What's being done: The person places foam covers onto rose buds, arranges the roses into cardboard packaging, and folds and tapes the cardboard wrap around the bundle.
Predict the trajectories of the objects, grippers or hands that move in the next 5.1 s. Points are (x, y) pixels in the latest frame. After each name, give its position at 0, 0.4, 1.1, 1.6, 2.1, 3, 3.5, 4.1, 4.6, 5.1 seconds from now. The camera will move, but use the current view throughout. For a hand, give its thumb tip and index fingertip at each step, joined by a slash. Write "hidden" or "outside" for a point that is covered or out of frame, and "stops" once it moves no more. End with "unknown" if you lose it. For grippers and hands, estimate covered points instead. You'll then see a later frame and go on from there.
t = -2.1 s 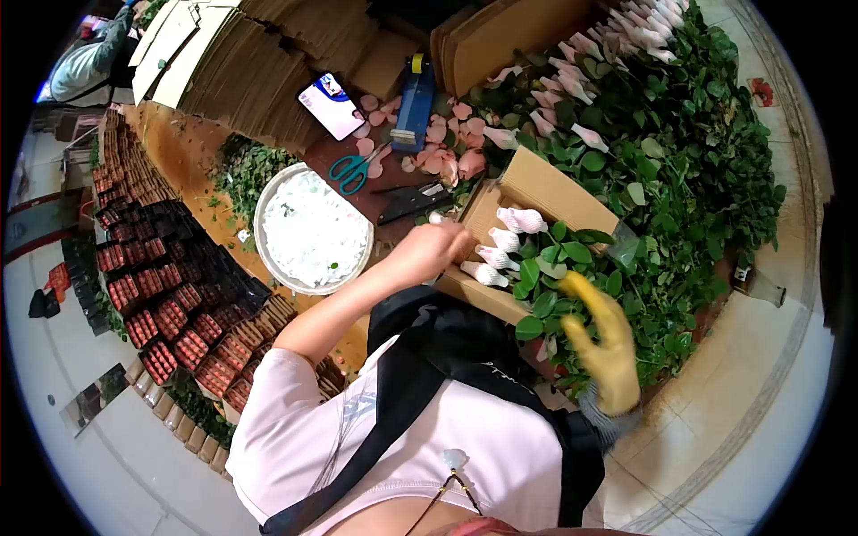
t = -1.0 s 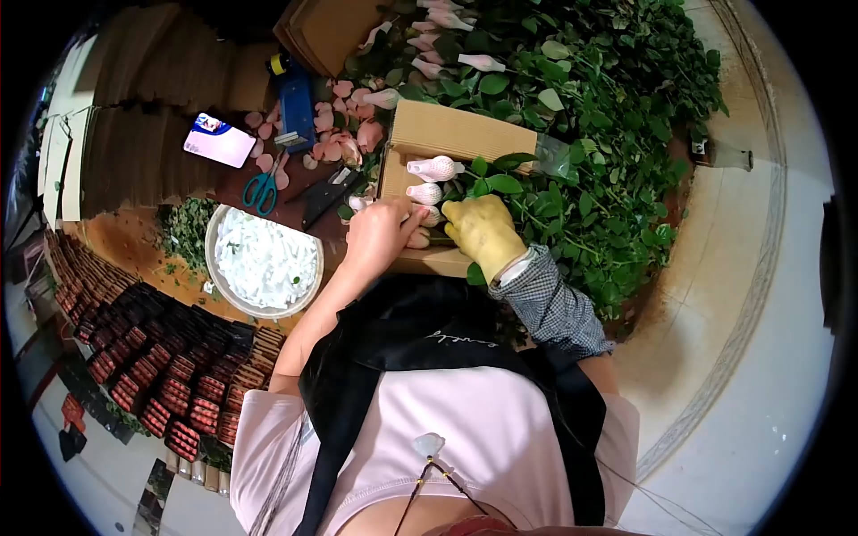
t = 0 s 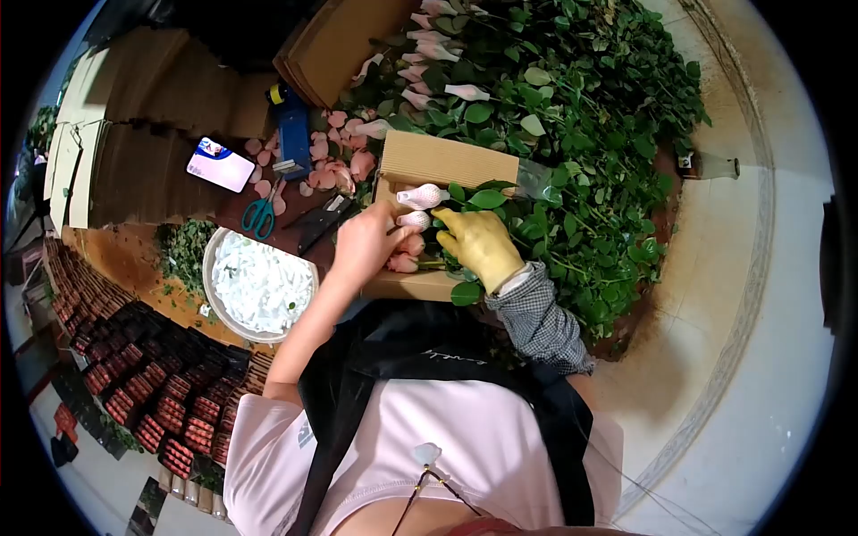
white foam net sleeve: (408, 198) (408, 198) (376, 187) hidden hidden hidden hidden hidden hidden hidden
white foam net sleeve: (414, 221) (377, 193) hidden hidden hidden hidden hidden hidden hidden hidden
left hand: (409, 223)/(384, 223) (346, 190)/(348, 199) (344, 192)/(348, 197) (419, 204)/(408, 205) (206, 290)/(197, 299) (383, 232)/(383, 224) (378, 250)/(379, 239) stops
right hand: (440, 234)/(439, 212) (439, 229)/(447, 222) (444, 206)/(458, 204) (456, 206)/(457, 194) (448, 203)/(453, 194) (417, 246)/(436, 247) (420, 260)/(421, 240) stops

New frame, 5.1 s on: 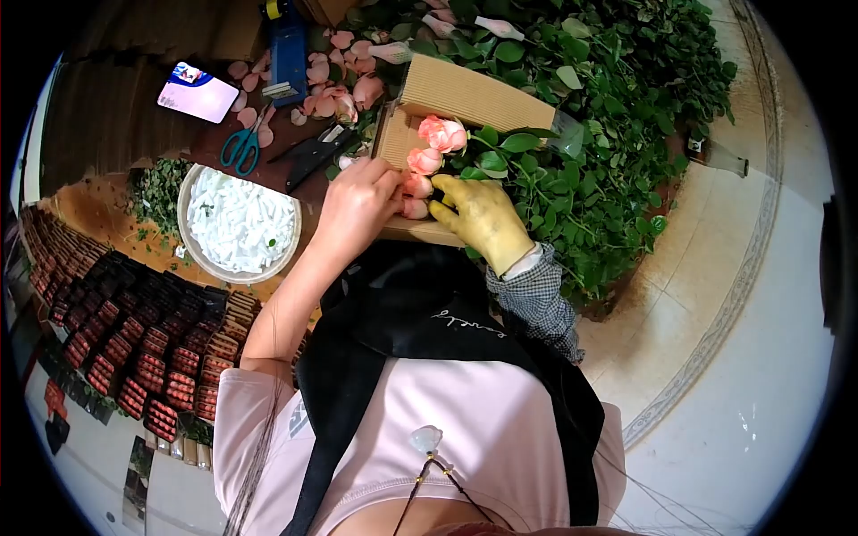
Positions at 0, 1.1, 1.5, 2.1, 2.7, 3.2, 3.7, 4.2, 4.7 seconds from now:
pink rose with leafy stem: (448, 135) (448, 135) (448, 135) (545, 173) (544, 180) (512, 181) (512, 188) (484, 181) (448, 151)
left hand: (395, 190)/(396, 180) (429, 187)/(433, 174) (399, 158)/(396, 147) (480, 168)/(482, 155) (513, 190)/(514, 178) (447, 128)/(433, 125) (485, 185)/(499, 171) (463, 172)/(484, 152) (343, 161)/(336, 165)
right hand: (433, 207)/(442, 191) (450, 167)/(465, 161) (477, 156)/(492, 125) (517, 181)/(525, 162) (517, 188)/(534, 177) (505, 201)/(522, 173) (508, 202)/(523, 166) (497, 208)/(510, 179) (479, 178)/(487, 152)

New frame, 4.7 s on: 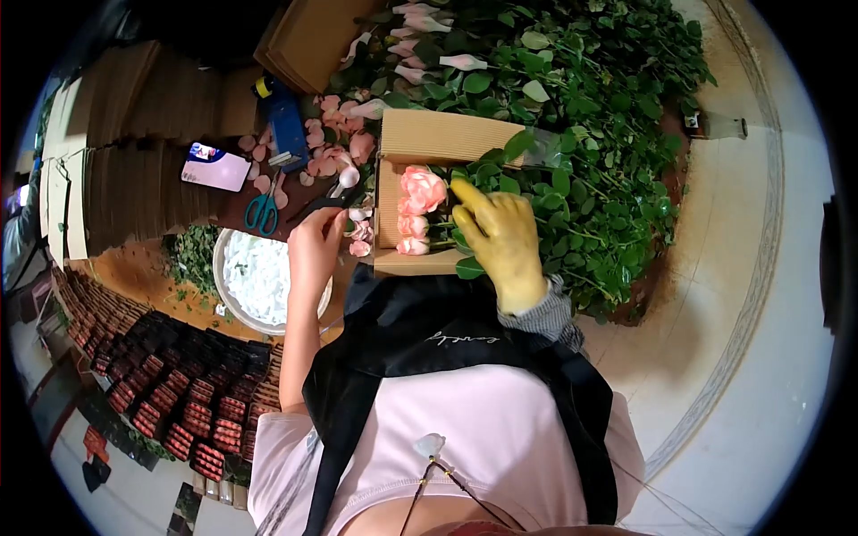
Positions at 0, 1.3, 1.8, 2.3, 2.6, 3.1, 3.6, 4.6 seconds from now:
left hand: (344, 213)/(340, 217) (418, 202)/(403, 178) (418, 196)/(402, 174) (345, 223)/(342, 214) (277, 159)/(271, 152) (251, 80)/(258, 81) (280, 110)/(279, 102) (287, 110)/(280, 111)
right hand: (459, 208)/(461, 183) (438, 199)/(428, 163) (445, 198)/(444, 160) (426, 205)/(423, 173) (434, 208)/(432, 173) (443, 241)/(441, 201) (432, 236)/(427, 198) (435, 231)/(432, 197)

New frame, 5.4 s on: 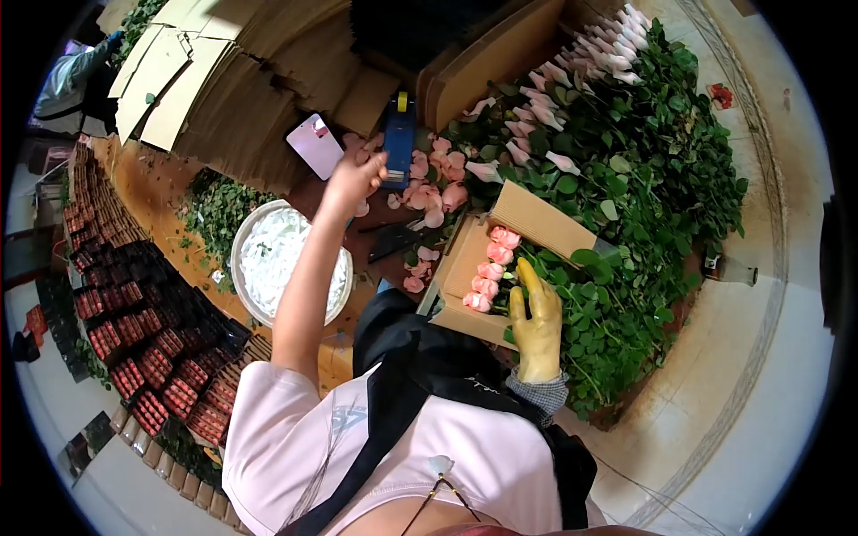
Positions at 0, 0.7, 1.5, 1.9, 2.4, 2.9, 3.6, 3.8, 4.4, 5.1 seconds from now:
small cardboard divider sheet: (365, 100) (365, 98) (477, 254) (509, 278) (502, 273) (503, 276) (514, 257) hidden hidden hidden
left hand: (385, 152)/(378, 142) (372, 117)/(364, 108) (442, 259)/(440, 257) (504, 308)/(539, 267) (487, 303)/(516, 261) (486, 293)/(514, 260) (473, 299)/(510, 270) (471, 303)/(498, 263) (480, 291)/(486, 264) (405, 257)/(392, 238)
right hand: (517, 290)/(524, 261) (516, 282)/(522, 255) (510, 304)/(519, 274) (509, 272)/(508, 269) (505, 385)/(493, 361) (499, 336)/(510, 316) (547, 220)/(567, 173) (528, 279)/(530, 257) (561, 295)/(575, 262) (504, 295)/(498, 257)

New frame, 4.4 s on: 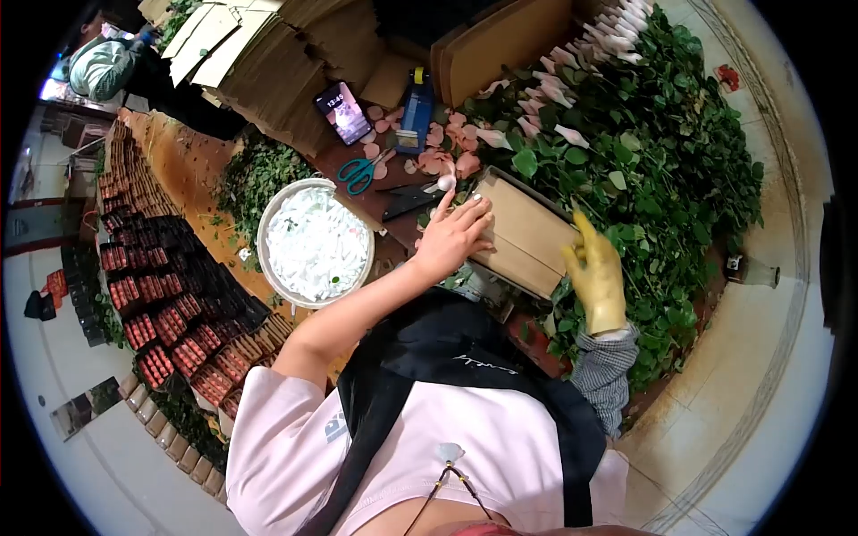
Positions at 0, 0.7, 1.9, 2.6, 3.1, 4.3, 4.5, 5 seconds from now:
black stapler: hidden (418, 195) (389, 246) (390, 285) (336, 234) (416, 210) (441, 191) (449, 200)
left hand: (485, 245)/(489, 215) (415, 213)/(406, 198) (378, 272)/(375, 235) (358, 317)/(372, 287) (336, 277)/(337, 242) (397, 230)/(414, 207) (439, 201)/(445, 213) (463, 199)/(458, 213)
right hand: (564, 249)/(577, 213) (507, 248)/(501, 208) (506, 240)/(500, 212) (506, 237)/(503, 210) (506, 238)/(502, 212) (505, 237)/(504, 214) (505, 236)/(500, 210) (508, 230)/(503, 206)

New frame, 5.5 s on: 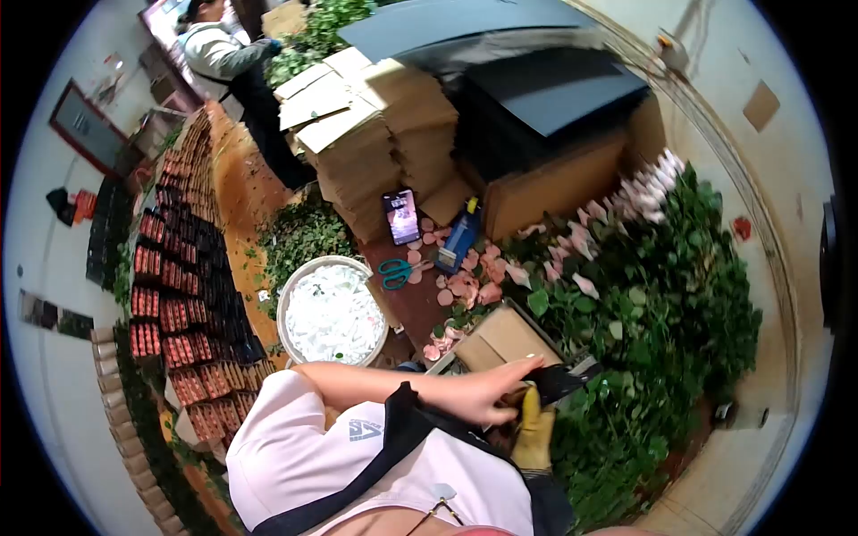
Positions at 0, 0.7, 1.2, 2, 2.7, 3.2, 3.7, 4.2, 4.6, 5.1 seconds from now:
black stapler: (556, 382) (523, 416) (529, 419) (556, 438) (437, 317) (420, 315) (431, 309) stops
strip of clear tape: hidden hidden hidden hidden hidden hidden hidden hidden (421, 299) (489, 343)
left hand: (511, 413)/(539, 356) (511, 378)/(523, 381) (504, 378)/(518, 382) (488, 388)/(492, 373) (420, 319)/(420, 286) (406, 301)/(411, 287) (419, 309)/(424, 301) (414, 293)/(417, 287) (442, 270)/(442, 278) (513, 296)/(516, 301)
right hand: (529, 388)/(533, 371) (529, 441)/(536, 449) (519, 438)/(510, 459) (529, 440)/(517, 428) (461, 219)/(458, 226) (439, 271)/(436, 279) (504, 358)/(512, 384) (460, 244)/(476, 235) (403, 321)/(397, 327) (479, 381)/(469, 382)

